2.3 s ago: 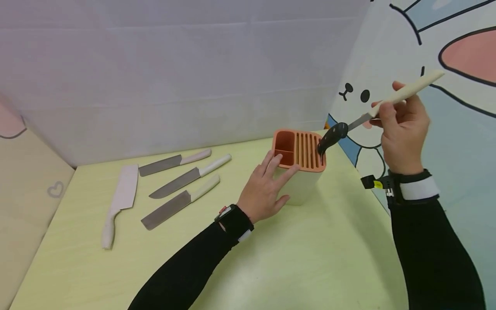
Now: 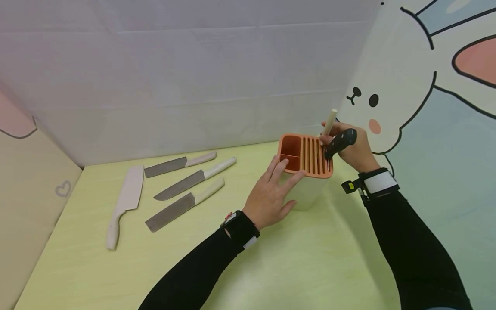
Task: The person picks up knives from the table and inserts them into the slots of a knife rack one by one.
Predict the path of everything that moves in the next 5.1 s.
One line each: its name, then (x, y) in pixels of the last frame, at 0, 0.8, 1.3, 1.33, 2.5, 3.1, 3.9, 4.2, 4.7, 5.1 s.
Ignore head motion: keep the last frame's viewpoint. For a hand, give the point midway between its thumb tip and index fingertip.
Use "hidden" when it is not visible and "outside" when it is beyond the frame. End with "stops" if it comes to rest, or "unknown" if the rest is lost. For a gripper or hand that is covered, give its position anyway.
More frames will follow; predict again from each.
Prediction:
small white-handled paring knife: (325, 133) (328, 135) (305, 132) stops
cream-handled rectangular-blade knife: (186, 203) (186, 203) (186, 203) (186, 203) (186, 203) (186, 203) (186, 204) (191, 209) (212, 218) (219, 218)
cream knife rack with orange top: (303, 171) (303, 171) (303, 171) (303, 172) (284, 171) stops
right hand: (320, 132) (336, 130) (331, 150) (330, 150) (300, 153) stops

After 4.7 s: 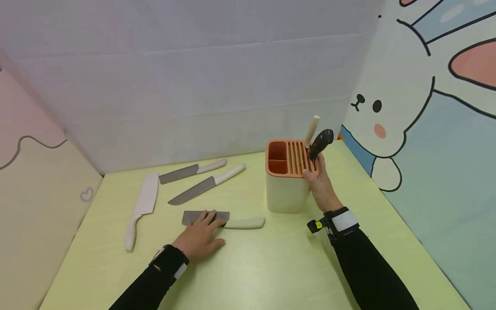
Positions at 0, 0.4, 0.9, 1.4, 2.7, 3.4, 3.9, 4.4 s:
cream-handled rectangular-blade knife: (222, 220) (230, 219) (229, 220) (225, 222) (188, 204) (186, 212) (187, 210) (185, 193)
left hand: (224, 232) (232, 228) (242, 231) (236, 234) (182, 204) (177, 207) (179, 203) (177, 185)

